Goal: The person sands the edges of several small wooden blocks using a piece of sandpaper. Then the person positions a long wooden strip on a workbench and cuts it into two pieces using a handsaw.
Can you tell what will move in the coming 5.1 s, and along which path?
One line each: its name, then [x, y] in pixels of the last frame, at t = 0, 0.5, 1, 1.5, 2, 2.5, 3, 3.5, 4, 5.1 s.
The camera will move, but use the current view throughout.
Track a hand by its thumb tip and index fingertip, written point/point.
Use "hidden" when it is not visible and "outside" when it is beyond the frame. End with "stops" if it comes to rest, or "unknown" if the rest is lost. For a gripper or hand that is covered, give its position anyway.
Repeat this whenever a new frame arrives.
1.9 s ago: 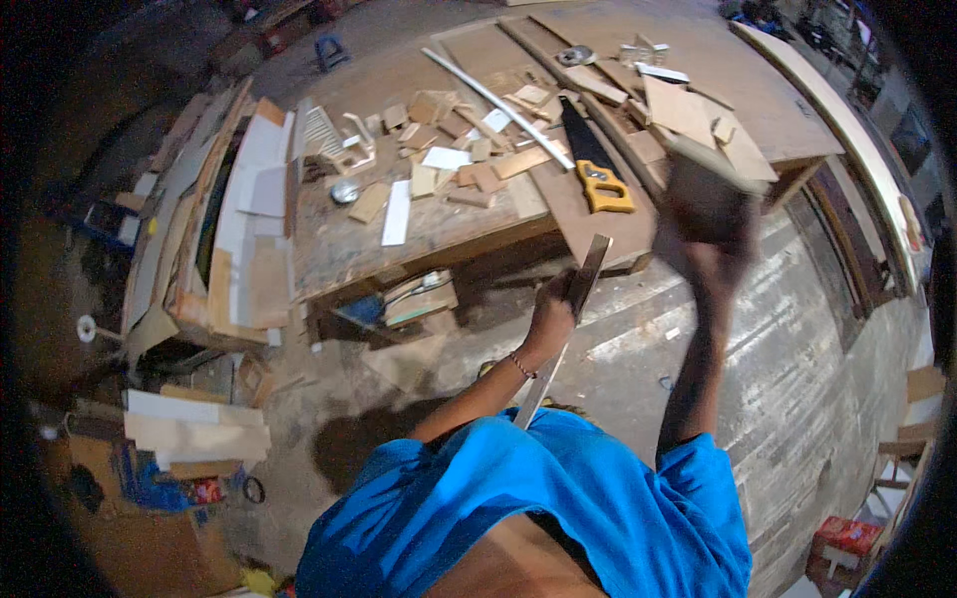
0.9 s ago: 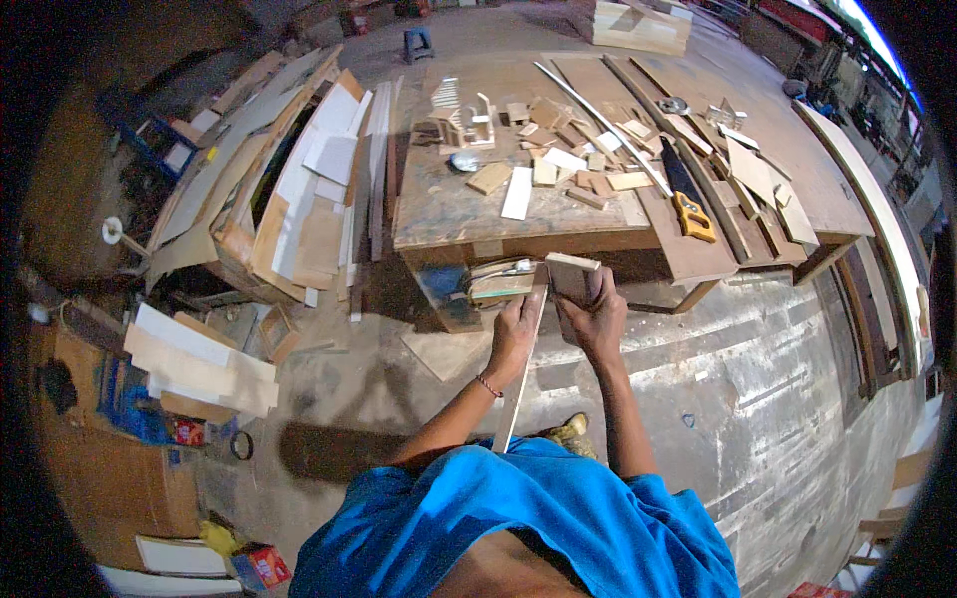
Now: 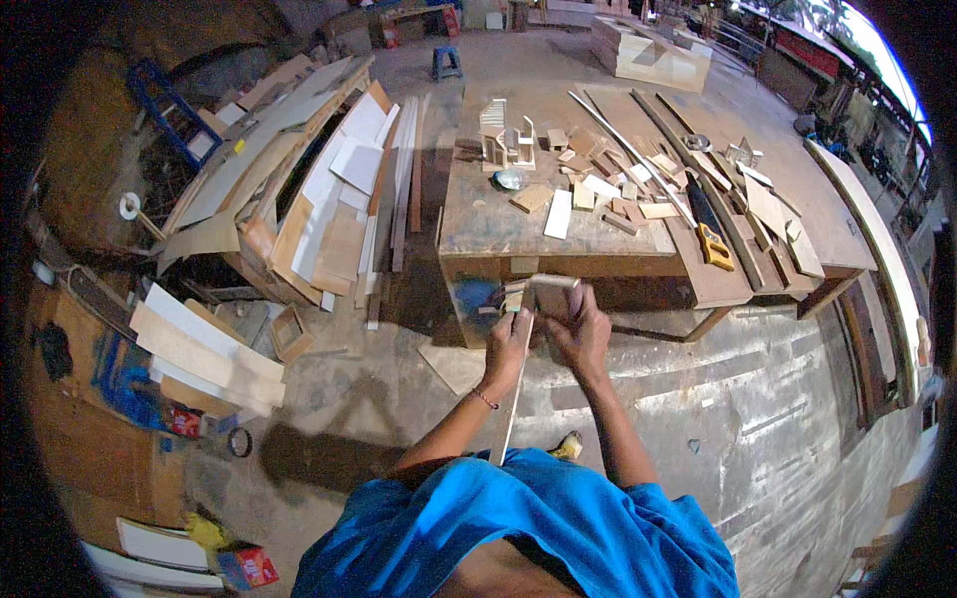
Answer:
wooden block wrapped in sandpaper: [556, 305] [566, 292] [587, 285] [561, 288] [545, 316] [584, 281] [568, 289] [565, 281] [572, 289] [555, 280]
right hand: [544, 319]/[571, 299] [555, 301]/[582, 285] [569, 296]/[598, 276] [554, 306]/[576, 284] [544, 322]/[567, 302] [572, 290]/[599, 271] [563, 304]/[585, 290] [563, 291]/[586, 278] [571, 306]/[589, 283] [550, 293]/[574, 273]

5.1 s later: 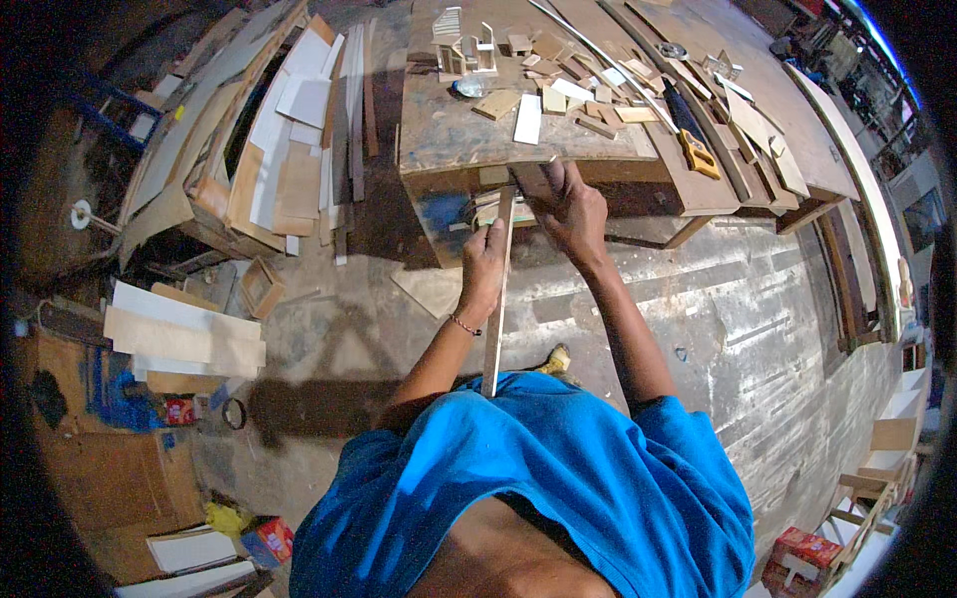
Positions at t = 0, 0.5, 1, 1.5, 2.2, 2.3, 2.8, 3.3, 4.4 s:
thin wooden strip: [498, 290] [535, 251] [575, 191] [582, 185] [577, 176] [584, 176] [591, 179] [598, 172] [578, 169]
wooden block wrapped in sandpaper: [538, 188] [588, 186] [593, 150] [601, 149] [597, 135] [599, 112] [610, 108] [621, 96] [604, 152]
left hand: [497, 218]/[508, 244] [532, 195]/[545, 215] [574, 150]/[579, 164] [568, 145]/[581, 156] [568, 129]/[579, 146] [577, 130]/[584, 145] [585, 129]/[586, 144] [596, 131]/[592, 154] [568, 119]/[579, 137]
right hand: [534, 203]/[560, 179] [573, 190]/[597, 167] [592, 163]/[606, 140] [604, 161]/[612, 139] [597, 146]/[606, 123] [600, 126]/[610, 106] [610, 123]/[621, 104] [618, 108]/[633, 94] [608, 162]/[617, 139]

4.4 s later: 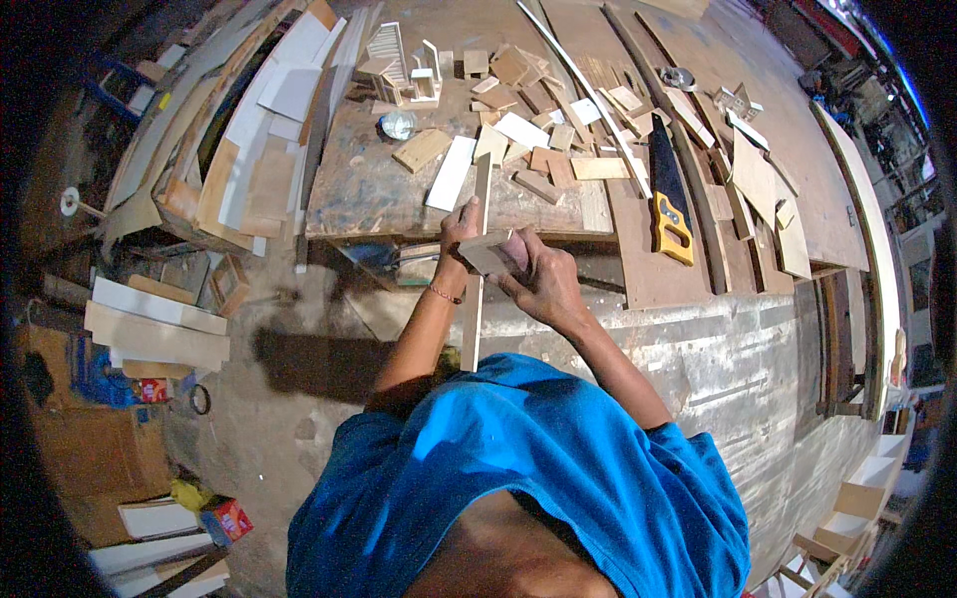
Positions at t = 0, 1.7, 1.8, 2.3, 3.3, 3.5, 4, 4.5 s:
thin wooden strip: [477, 262] [496, 282] [494, 286] [498, 286] [485, 277] [483, 278] [476, 257] [494, 277]
wooden block wrapped in sandpaper: [496, 257] [527, 230] [520, 241] [524, 243] [517, 290] [543, 292] [528, 332] [520, 268]
left hand: [473, 194]/[489, 216] [488, 221]/[500, 229] [490, 231]/[504, 237] [494, 224]/[505, 239] [474, 233]/[480, 244] [474, 233]/[475, 243] [466, 210]/[465, 214] [488, 215]/[489, 199]
right hand: [501, 271]/[520, 239] [516, 253]/[538, 224] [519, 255]/[538, 226] [522, 260]/[540, 229] [516, 294]/[539, 268] [569, 260]/[538, 255] [517, 330]/[522, 277] [512, 280]/[530, 227]

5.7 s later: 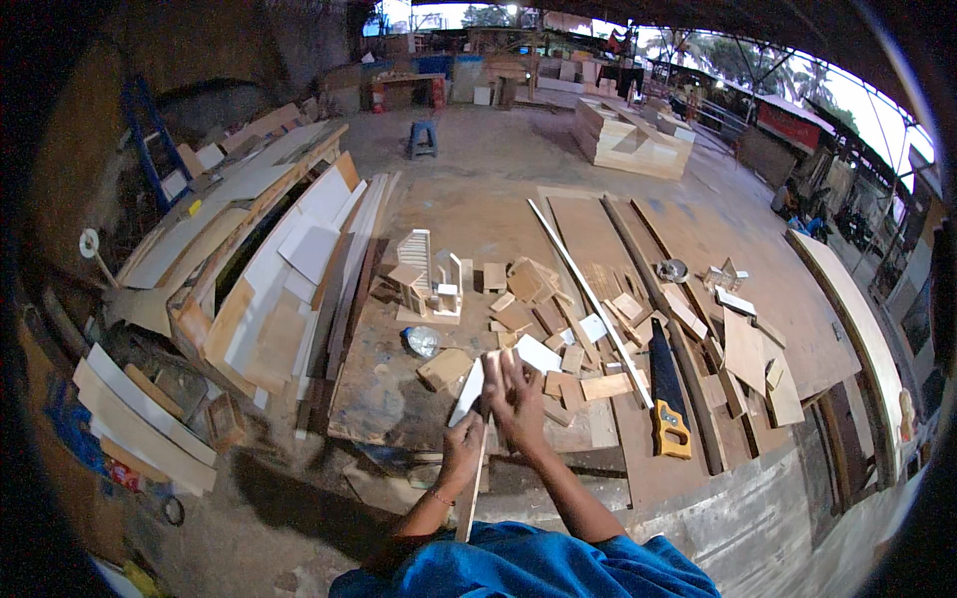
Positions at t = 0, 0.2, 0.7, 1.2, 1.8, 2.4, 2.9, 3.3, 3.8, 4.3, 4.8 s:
thin wooden strip: [477, 456] [453, 430] [408, 386] [399, 372] [402, 364] [408, 357] [412, 360] [413, 362] [416, 357] [420, 351] [422, 347]
wooden block wrapped in sandpaper: [501, 392] [473, 380] [430, 334] [416, 322] [409, 330] [420, 327] [424, 325] [427, 336] [428, 333] [456, 315] [468, 301]
left hand: [475, 422]/[479, 420] [449, 392]/[453, 389] [412, 350]/[418, 347] [399, 336]/[403, 341] [403, 330]/[411, 330] [411, 334]/[420, 316] [420, 330]/[429, 325] [423, 333]/[431, 320] [424, 329]/[435, 319] [433, 322]/[436, 306] [439, 320]/[441, 302]
right hand: [489, 391]/[505, 358] [459, 382]/[476, 349] [421, 335]/[440, 307] [404, 323]/[425, 294] [403, 331]/[420, 303] [413, 330]/[431, 302] [418, 329]/[433, 301] [418, 337]/[439, 312] [422, 338]/[440, 312] [450, 311]/[471, 296] [466, 288]/[484, 274]

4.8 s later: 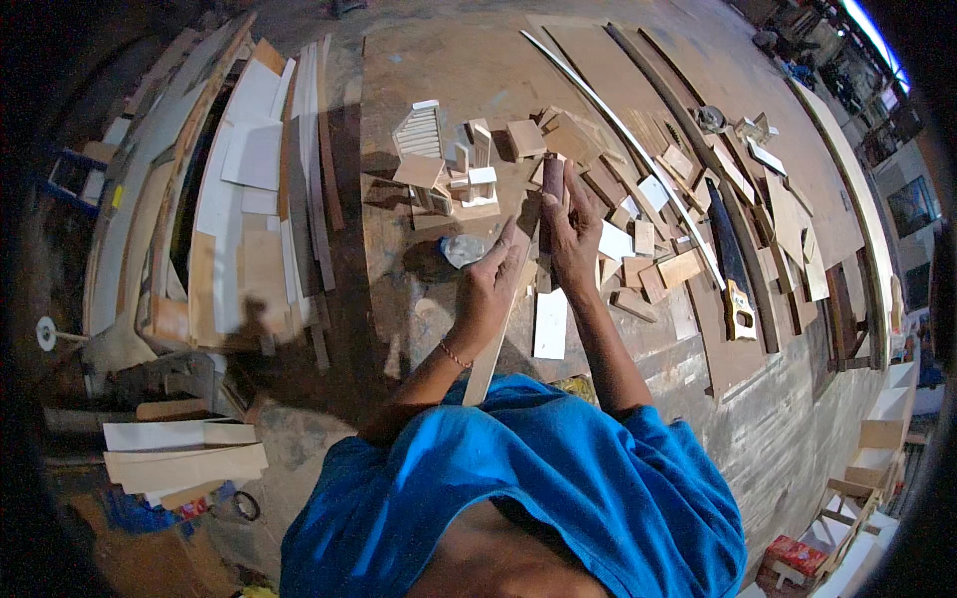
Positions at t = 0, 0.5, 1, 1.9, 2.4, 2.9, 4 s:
wooden block wrapped in sandpaper: [552, 214] [549, 218] [513, 277] [514, 284] [522, 264] [531, 242] [517, 253]
left hand: [520, 252]/[511, 221] [507, 260]/[503, 230] [506, 261]/[509, 238] [492, 258]/[497, 252] [494, 262]/[505, 256] [504, 254]/[510, 246] [495, 256]/[507, 246]
right hand: [550, 197]/[564, 168] [537, 213]/[560, 178] [507, 277]/[526, 233] [507, 288]/[516, 248] [514, 272]/[522, 234] [521, 237]/[535, 201] [516, 267]/[520, 229]

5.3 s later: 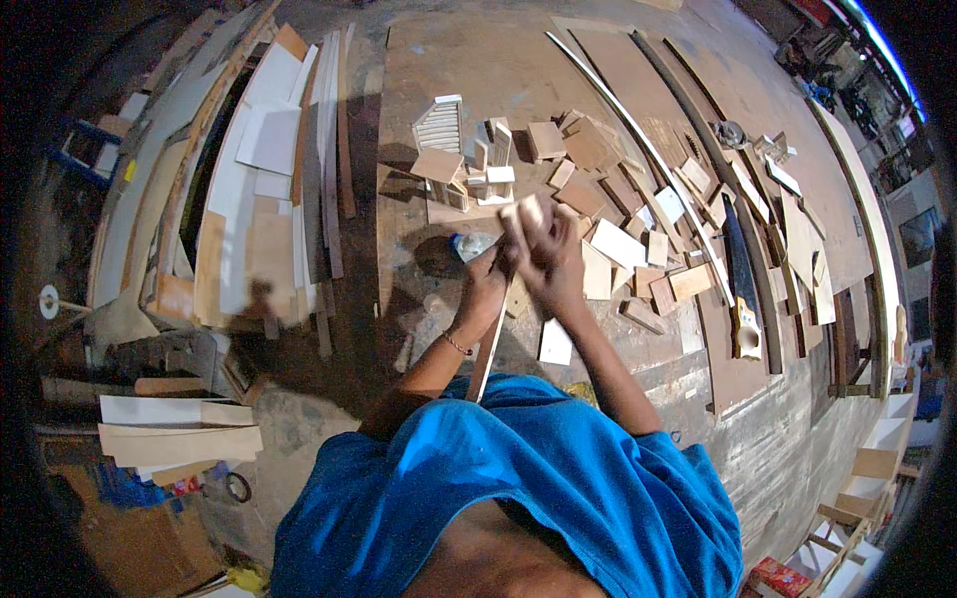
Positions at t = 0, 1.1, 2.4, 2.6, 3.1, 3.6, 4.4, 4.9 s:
thin wooden strip: [496, 302] [507, 299] [500, 264] [521, 278] [536, 255] [547, 240] [543, 192] [541, 187]
wooden block wrapped in sandpaper: [526, 242] [546, 216] [514, 243] [560, 203] [560, 232] [564, 250] [560, 302] [556, 311]
left hand: [511, 252]/[514, 239] [514, 258]/[517, 261] [485, 248]/[498, 258] [521, 243]/[529, 260] [538, 222]/[549, 233] [547, 199]/[560, 218] [545, 171]/[537, 193] [539, 168]/[533, 191]
right hand: [515, 253]/[526, 213] [531, 222]/[550, 181] [506, 269]/[511, 229] [550, 206]/[565, 175] [553, 230]/[565, 197] [562, 246]/[574, 211] [554, 314]/[567, 271] [551, 323]/[562, 282]

